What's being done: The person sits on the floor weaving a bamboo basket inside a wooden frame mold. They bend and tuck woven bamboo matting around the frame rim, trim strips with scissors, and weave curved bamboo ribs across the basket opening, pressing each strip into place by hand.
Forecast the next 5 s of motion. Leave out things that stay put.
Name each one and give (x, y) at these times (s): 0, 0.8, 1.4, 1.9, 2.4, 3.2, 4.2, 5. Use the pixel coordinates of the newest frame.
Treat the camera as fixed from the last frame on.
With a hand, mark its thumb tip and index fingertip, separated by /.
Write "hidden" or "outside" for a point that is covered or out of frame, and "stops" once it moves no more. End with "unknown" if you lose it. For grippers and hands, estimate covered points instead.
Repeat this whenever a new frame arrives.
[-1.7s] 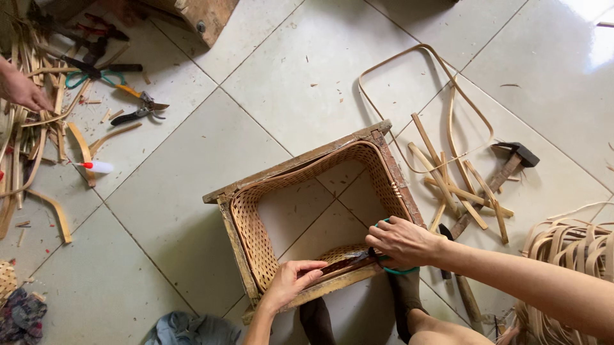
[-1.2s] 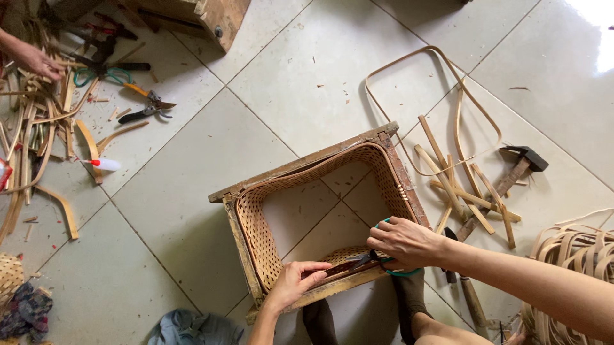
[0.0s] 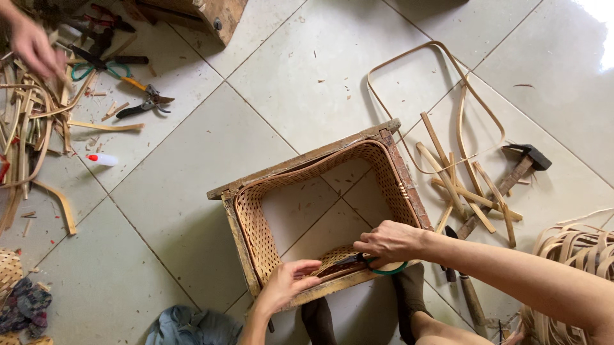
green-handled scissors: (368, 261) (354, 264) (338, 268) (338, 272) (334, 274) (325, 279) (329, 275) (326, 274)
left hand: (318, 281)/(319, 264) (302, 284)/(305, 275) (301, 281)/(302, 277) (300, 279)/(301, 271) (301, 274)/(305, 267) (294, 264)/(294, 259) (293, 288)/(294, 276) (291, 284)/(296, 272)
right hand: (374, 270)/(370, 247) (358, 271)/(353, 245) (347, 274)/(339, 250) (341, 276)/(331, 254) (337, 278)/(332, 255) (327, 284)/(320, 263) (335, 279)/(334, 259) (331, 281)/(332, 259)

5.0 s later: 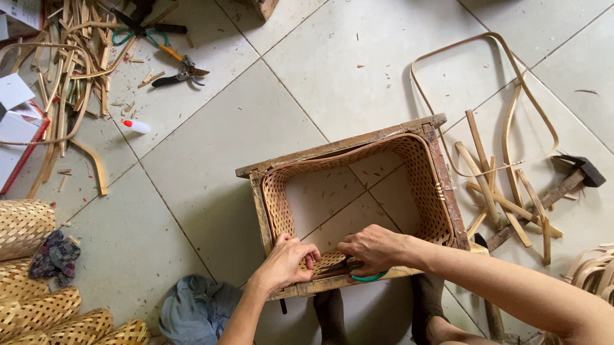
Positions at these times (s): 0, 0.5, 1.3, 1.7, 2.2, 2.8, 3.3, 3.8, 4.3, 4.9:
green-handled scissors: (353, 270) (351, 271) (345, 277) (362, 261) (524, 279) (524, 285) stops
rectangular bamboo hoop: (484, 103) (484, 103) (484, 103) (484, 103) (484, 103) (483, 109) (393, 69) (367, 188) (358, 209) (355, 211)
left hand: (309, 273)/(315, 262) (307, 271)/(314, 259) (309, 263)/(313, 253) (299, 240)/(303, 237) (286, 287)/(292, 271) (315, 279)/(317, 249) (383, 175)/(390, 134) (387, 250)/(391, 240) (383, 257)/(384, 250) (369, 245)/(372, 238)
right hand: (350, 276)/(353, 253) (351, 275)/(347, 253) (345, 285)/(341, 260) (356, 258)/(356, 234) (502, 270)/(517, 263) (463, 172)/(458, 167) (367, 238)/(366, 229) (466, 116)/(439, 99) (368, 153)/(366, 150) (422, 167)/(405, 145)

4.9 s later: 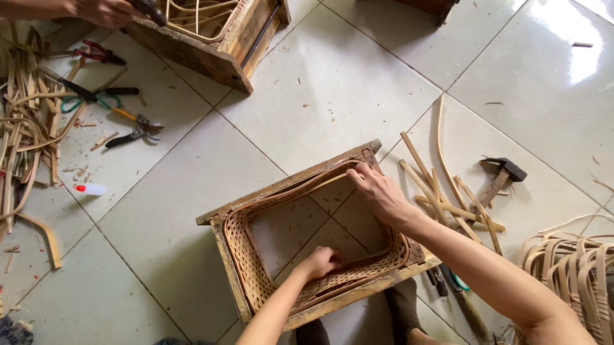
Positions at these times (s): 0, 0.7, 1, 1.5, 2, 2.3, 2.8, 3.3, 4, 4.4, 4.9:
left hand: (341, 266)/(343, 259) (305, 213)/(298, 198) (299, 210)/(297, 196) (297, 221)/(302, 218) (294, 207)/(293, 207) (296, 250)/(300, 245) (290, 287)/(287, 284) (300, 289)/(311, 287) (264, 275)/(259, 274) (266, 272)/(261, 278) (286, 204)/(283, 197)
right hand: (370, 185)/(352, 167) (383, 211)/(360, 188) (375, 208)/(361, 185) (375, 234)/(352, 209) (362, 237)/(361, 223) (339, 274)/(344, 273) (339, 254)/(325, 254) (343, 275)/(335, 272) (293, 193)/(288, 204) (300, 198)/(294, 209) (305, 212)/(310, 210)

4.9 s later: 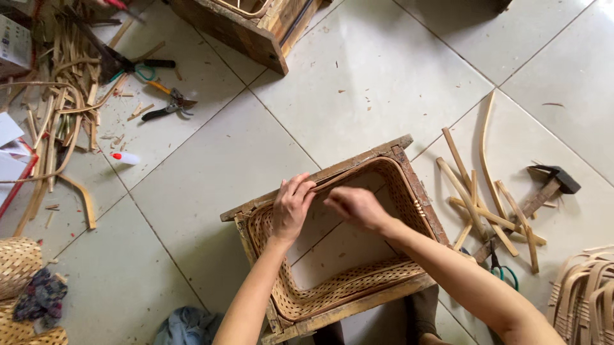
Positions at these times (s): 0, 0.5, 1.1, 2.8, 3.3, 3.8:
rectangular bamboo hoop: hidden hidden hidden outside (461, 165) (398, 198)
left hand: (313, 194)/(311, 186) (316, 197)/(316, 185) (359, 306)/(354, 294) unknown
right hand: (332, 204)/(337, 202) (396, 172)/(395, 157) (384, 295)/(382, 285) outside (391, 286)/(369, 264) (377, 263)/(350, 245)

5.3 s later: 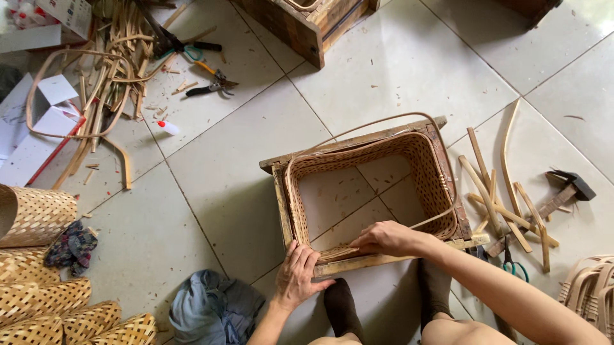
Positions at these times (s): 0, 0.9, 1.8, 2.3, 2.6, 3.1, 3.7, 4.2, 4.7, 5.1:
rectangular bamboo hoop: (370, 186) (368, 193) (359, 192) (362, 197) (361, 203) (364, 203) (366, 203) (365, 199) stops
left hand: (332, 280)/(317, 254) (332, 280)/(318, 263) (333, 287)/(315, 268) (332, 284)/(315, 267) (331, 283)/(314, 266) (331, 282)/(314, 265) (332, 278)/(316, 262) (334, 282)/(317, 263) (327, 278)/(314, 266) (320, 271)/(311, 262)
right hand: (363, 251)/(353, 245) (438, 157)/(445, 160) (432, 164)/(442, 161) (452, 263)/(431, 220) (449, 259)/(438, 239) (452, 265)/(442, 241) (453, 257)/(441, 241) (433, 224)/(431, 205) (430, 145)/(431, 143) (434, 139)/(435, 137)

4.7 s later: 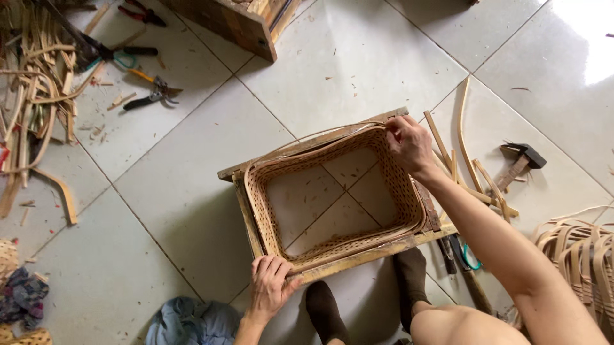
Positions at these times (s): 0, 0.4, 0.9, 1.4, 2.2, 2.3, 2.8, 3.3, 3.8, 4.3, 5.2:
rectangular bamboo hoop: (333, 194) (330, 190) (296, 240) (246, 229) (353, 209) (349, 202) (298, 154) (355, 177) (342, 184) (335, 181) (327, 190)
left hand: (304, 278)/(290, 268) (297, 272)/(286, 265) (217, 253)/(186, 224) (287, 206)/(291, 206) (287, 210)/(285, 209) (282, 209)/(281, 208) (267, 207)/(266, 203) (282, 257)/(284, 242) (293, 266)/(291, 259) (309, 282)/(291, 261) (307, 284)/(291, 270)
right hand: (387, 129)/(387, 127) (390, 123)/(391, 121) (362, 154)/(354, 153) (325, 224)/(317, 228) (329, 224)/(318, 230) (330, 224)/(318, 230) (393, 218)/(354, 208) (391, 239)/(363, 229) (376, 244)/(359, 237) (369, 234)/(352, 230) (395, 141)/(397, 146)

